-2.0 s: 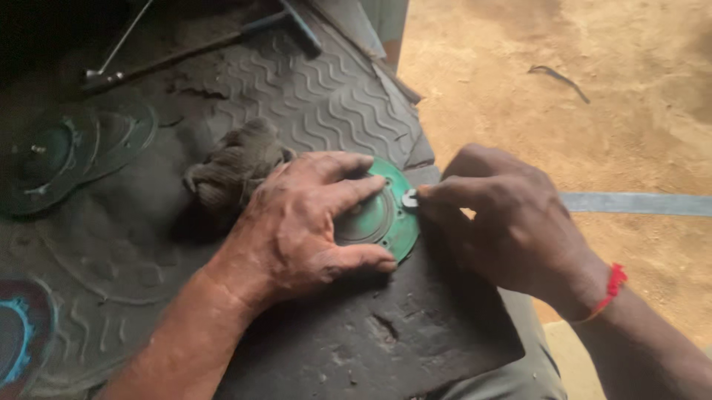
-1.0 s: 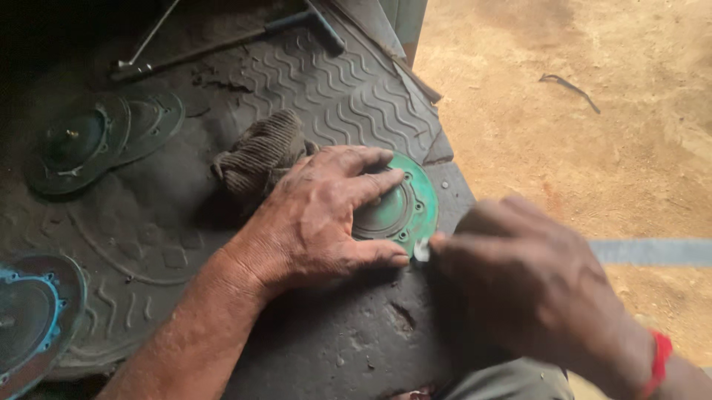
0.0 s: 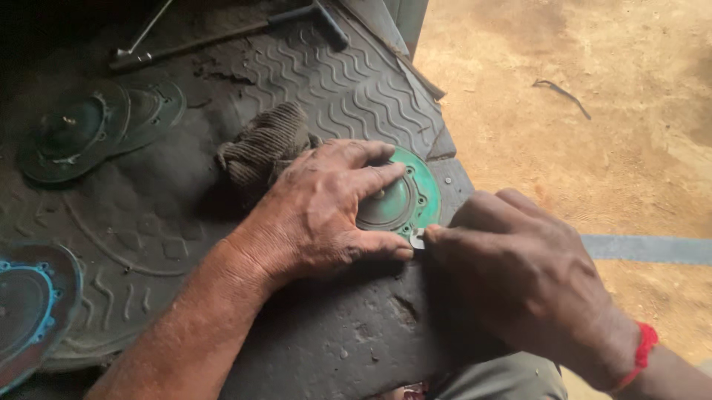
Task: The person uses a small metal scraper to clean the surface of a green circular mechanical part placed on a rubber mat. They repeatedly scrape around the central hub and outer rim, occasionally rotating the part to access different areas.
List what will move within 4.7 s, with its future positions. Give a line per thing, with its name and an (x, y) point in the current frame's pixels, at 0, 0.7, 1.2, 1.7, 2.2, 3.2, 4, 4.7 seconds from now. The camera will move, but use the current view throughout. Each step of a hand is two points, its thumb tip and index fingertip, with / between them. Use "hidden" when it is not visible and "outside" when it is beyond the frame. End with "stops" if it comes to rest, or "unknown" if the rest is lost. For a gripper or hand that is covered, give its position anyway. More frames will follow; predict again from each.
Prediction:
long flat metal scraper blade: (590, 247) (601, 236) (603, 240) (602, 252) (607, 237) (621, 236) (604, 222) (605, 232)
left hand: (408, 254)/(397, 155) (408, 250)/(393, 157) (402, 254)/(393, 157) (403, 257)/(391, 157) (383, 222)/(390, 181) (384, 184)/(370, 177) (406, 244)/(395, 159) (403, 245)/(393, 157)
right hand: (451, 243)/(428, 223) (452, 228)/(438, 216) (466, 241)/(440, 218) (464, 250)/(443, 228) (455, 235)/(441, 224) (482, 253)/(459, 226) (466, 244)/(440, 224) (473, 243)/(447, 223)

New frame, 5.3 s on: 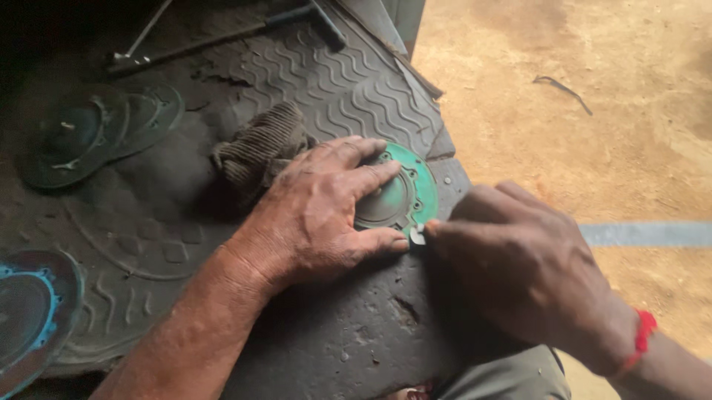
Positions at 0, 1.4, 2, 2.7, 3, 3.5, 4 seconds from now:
long flat metal scraper blade: (589, 234) (582, 214) (585, 216) (577, 184) (578, 183) (595, 184) (462, 182)
right hand: (456, 247)/(434, 231) (443, 228)/(429, 214) (445, 225)/(429, 210) (448, 205)/(428, 190) (451, 192)/(435, 185) (461, 161)/(452, 152) (473, 180)/(472, 184)

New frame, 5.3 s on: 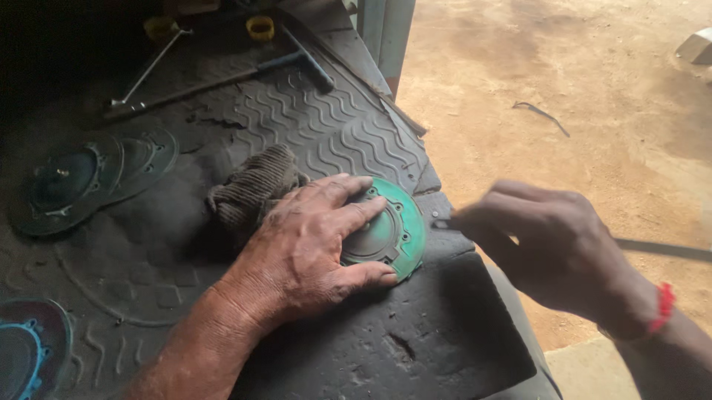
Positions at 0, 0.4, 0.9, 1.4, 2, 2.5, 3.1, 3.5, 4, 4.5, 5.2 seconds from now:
long flat metal scraper blade: (621, 243) (499, 198) (640, 285) (620, 278) (601, 258) (591, 252) (586, 251) (575, 224) (567, 223) (584, 242) (578, 238)
left hand: (389, 280)/(378, 199) (384, 280)/(378, 200) (364, 223)/(360, 212) (411, 286)/(392, 195) (418, 283)/(384, 193) (416, 283)/(385, 193) (413, 282)/(386, 192) (415, 280)/(385, 195) (412, 281)/(385, 195) (398, 266)/(382, 198) (396, 263)/(383, 192)
right hand: (476, 214)/(467, 213) (513, 208)/(518, 195) (484, 269)/(472, 248) (483, 267)/(451, 246) (468, 259)/(435, 238) (458, 250)/(432, 234) (446, 247)/(424, 230) (455, 245)/(432, 225) (441, 235)/(427, 224) (447, 242)/(428, 225) (454, 261)/(427, 243)

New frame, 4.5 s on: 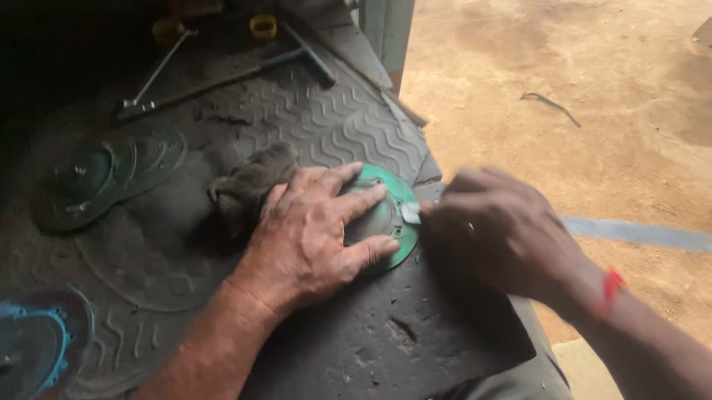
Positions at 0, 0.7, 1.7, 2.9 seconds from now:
long flat metal scraper blade: (571, 226) (564, 222) (594, 257) (572, 230)
left hand: (392, 255)/(376, 189) (389, 251)/(377, 183) (355, 215)/(349, 202) (386, 264)/(369, 182)
right hand: (439, 229)/(421, 214) (446, 249)/(419, 231) (453, 257)/(434, 243) (447, 248)/(421, 227)

